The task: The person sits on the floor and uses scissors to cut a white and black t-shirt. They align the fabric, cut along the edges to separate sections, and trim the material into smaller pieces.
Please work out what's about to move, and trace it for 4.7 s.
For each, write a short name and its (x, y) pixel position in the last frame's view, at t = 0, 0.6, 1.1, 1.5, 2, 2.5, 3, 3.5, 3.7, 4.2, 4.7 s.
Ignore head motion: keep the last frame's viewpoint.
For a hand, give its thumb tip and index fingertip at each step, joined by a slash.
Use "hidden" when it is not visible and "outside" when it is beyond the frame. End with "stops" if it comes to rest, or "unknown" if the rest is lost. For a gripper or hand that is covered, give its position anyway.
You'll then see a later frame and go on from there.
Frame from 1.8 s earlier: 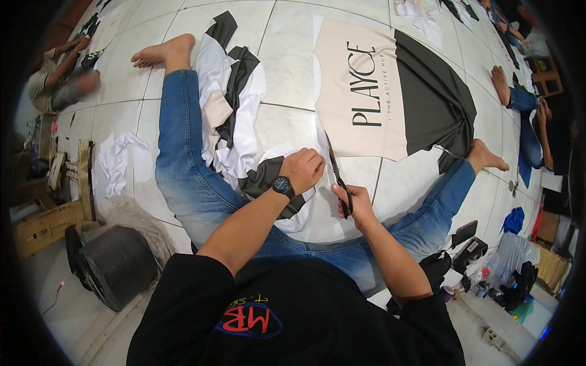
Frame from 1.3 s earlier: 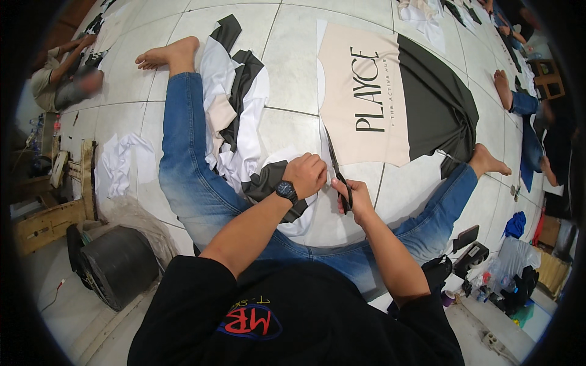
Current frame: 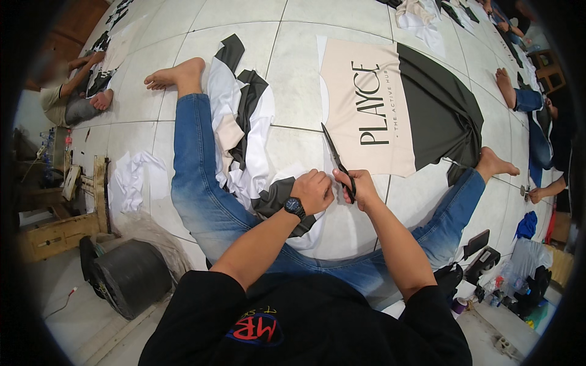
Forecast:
black scissors: (339, 163) (400, 167) (345, 217) (349, 197) (346, 197) (344, 196) (352, 193) (355, 189) (355, 191) (359, 182) (361, 176)
cream and black PLAYCE shirt fabric: (397, 110) (405, 122) (410, 128) (407, 127) (408, 127) (408, 127) stops
white fabric strip: (329, 163) (282, 139) stops
left hand: (329, 189)/(326, 187) (281, 146)/(274, 136) (329, 164)/(327, 166) (345, 159)/(342, 166) (348, 157)/(345, 164) stops
right hand: (334, 170)/(342, 185) (397, 186)/(413, 171) (346, 221)/(334, 231) (345, 202)/(337, 214) (342, 201)/(333, 213) (338, 202)/(330, 212) (348, 197)/(342, 211) (351, 195)/(348, 211) (351, 195)/(349, 210) (354, 189)/(354, 201) (356, 183)/(357, 195)

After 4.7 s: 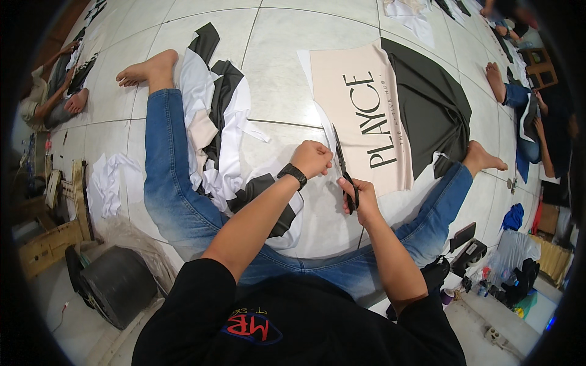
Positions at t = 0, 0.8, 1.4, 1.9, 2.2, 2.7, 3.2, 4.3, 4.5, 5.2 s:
black scissors: (344, 171) (345, 163) (347, 153) (349, 146) (349, 140) (352, 132) (357, 125) (318, 133) (317, 131) (321, 143)
white fabric strip: (328, 130) (327, 131) (329, 132) (328, 131) (327, 130) (326, 129) (325, 130) (286, 104) (286, 104) (259, 107)
left hand: (329, 154)/(330, 158) (331, 155)/(329, 159) (331, 155)/(329, 159) (331, 156)/(329, 161) (330, 157)/(328, 162) (330, 158)/(329, 162) (330, 157)/(329, 161) (261, 109)/(264, 111) (261, 110)/(264, 112) (266, 102)/(257, 95)
right hand: (339, 179)/(340, 190) (342, 171)/(349, 186) (345, 159)/(351, 174) (346, 154)/(356, 168) (347, 148)/(357, 163) (350, 140)/(362, 152) (355, 135)/(366, 141) (313, 134)/(311, 151) (313, 132)/(311, 150) (319, 143)/(310, 159)

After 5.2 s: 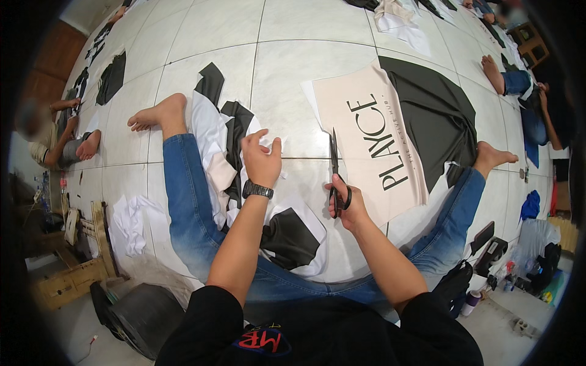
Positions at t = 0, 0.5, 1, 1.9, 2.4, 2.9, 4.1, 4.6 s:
black scissors: (335, 172) (331, 163) (329, 163) (330, 164) (329, 154) (328, 144) (324, 119) (335, 114)
left hand: (278, 139)/(268, 132) (317, 123)/(316, 128) (316, 124)/(316, 130) (316, 124)/(315, 129) (318, 125)/(318, 130) (317, 127)/(318, 131) (318, 131)/(319, 135) (302, 122)/(304, 124)
right hand: (333, 173)/(327, 189) (327, 166)/(325, 183) (325, 167)/(328, 185) (325, 166)/(331, 185) (322, 157)/(329, 176) (321, 143)/(323, 161) (317, 117)/(324, 136) (329, 120)/(339, 133)

